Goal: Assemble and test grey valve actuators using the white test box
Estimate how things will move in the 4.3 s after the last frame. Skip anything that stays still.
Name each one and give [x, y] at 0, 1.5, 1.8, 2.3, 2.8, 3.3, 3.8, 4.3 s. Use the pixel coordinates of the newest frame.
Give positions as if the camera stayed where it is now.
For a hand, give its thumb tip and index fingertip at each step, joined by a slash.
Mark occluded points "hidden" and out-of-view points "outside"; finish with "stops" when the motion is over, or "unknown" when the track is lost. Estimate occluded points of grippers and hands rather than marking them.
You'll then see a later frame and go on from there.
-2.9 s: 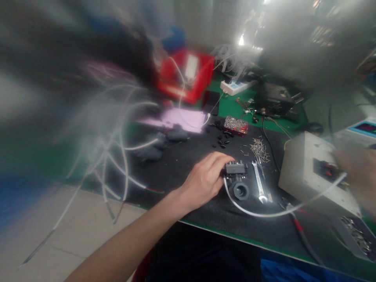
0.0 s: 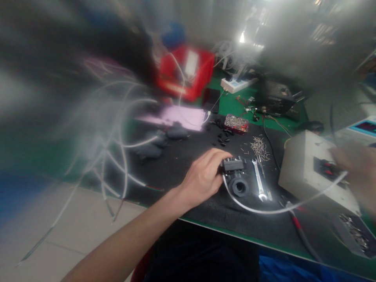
grey valve actuator with white cable: [234, 171] [234, 170] [234, 170] [234, 174] [216, 156] [240, 156] [240, 156] [236, 159]
left hand: [220, 170]/[233, 159] [220, 170]/[234, 159] [219, 171]/[234, 159] [222, 173]/[232, 161] [207, 161]/[215, 148] [283, 183]/[291, 165] [313, 179]/[309, 181] [331, 153]/[328, 154]

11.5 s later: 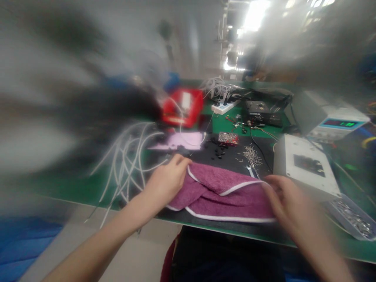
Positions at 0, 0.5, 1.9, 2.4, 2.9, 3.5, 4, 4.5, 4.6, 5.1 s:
purple cloth with white trim: [222, 194] [216, 192] [219, 201] [219, 199] [216, 198] [219, 200] [211, 201] stops
left hand: [185, 167]/[192, 162] [209, 203]/[209, 199] [180, 182]/[190, 170] [193, 162]/[201, 159] [191, 182]/[195, 178] [191, 167]/[196, 166] [218, 206]/[213, 175] [151, 145]/[154, 140] [153, 135]/[151, 135] [163, 111]/[167, 120]
right hand: [268, 185]/[266, 181] [238, 204]/[230, 201] [246, 167]/[248, 171] [249, 166]/[246, 154] [253, 178]/[252, 174] [248, 170]/[250, 172] [224, 197]/[227, 174] [229, 204]/[232, 184] [230, 204]/[233, 186] [237, 193]/[230, 185]

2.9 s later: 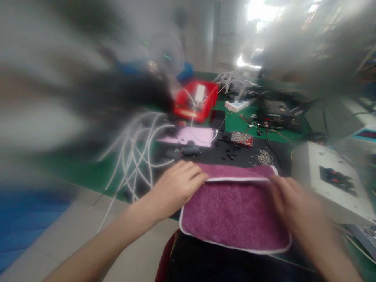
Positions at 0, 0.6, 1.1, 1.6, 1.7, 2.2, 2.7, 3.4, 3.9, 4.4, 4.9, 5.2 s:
purple cloth with white trim: [235, 208] [233, 204] [206, 180] stops
open valve actuator with circuit board and white cable: hidden hidden hidden hidden hidden [210, 91] [324, 240] [307, 177] [359, 138] outside [366, 166] [366, 167]
left hand: [201, 182]/[206, 178] [202, 165]/[206, 164] [229, 211]/[224, 176] [165, 137]/[167, 132] [165, 127]/[163, 126] [194, 98]/[191, 110] [300, 260]/[287, 202] [365, 205]/[317, 175] outside outside outside outside
right hand: [271, 186]/[268, 181] [261, 175]/[264, 178] [235, 202]/[239, 177] [242, 211]/[245, 189] [244, 212]/[246, 192] [260, 205]/[249, 193] [298, 257]/[308, 206] [290, 266]/[281, 271] outside outside outside outside

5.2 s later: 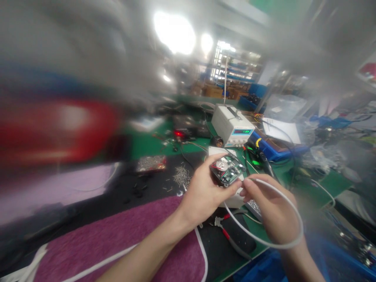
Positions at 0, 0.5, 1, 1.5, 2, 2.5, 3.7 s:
open valve actuator with circuit board and white cable: [227, 170] [220, 165] [235, 204] [237, 206] [236, 206] [235, 207] [232, 208]
left hand: [243, 181]/[231, 157] [233, 175]/[223, 153] [238, 217]/[243, 188] [237, 220]/[243, 190] [234, 217]/[240, 190] [235, 217]/[240, 191] [230, 214]/[235, 195]
right hand: [246, 180]/[245, 184] [242, 179]/[243, 181] [241, 167]/[242, 170] [237, 167]/[238, 169] [233, 167]/[235, 168] [234, 167]/[236, 168] [231, 170]/[231, 168]

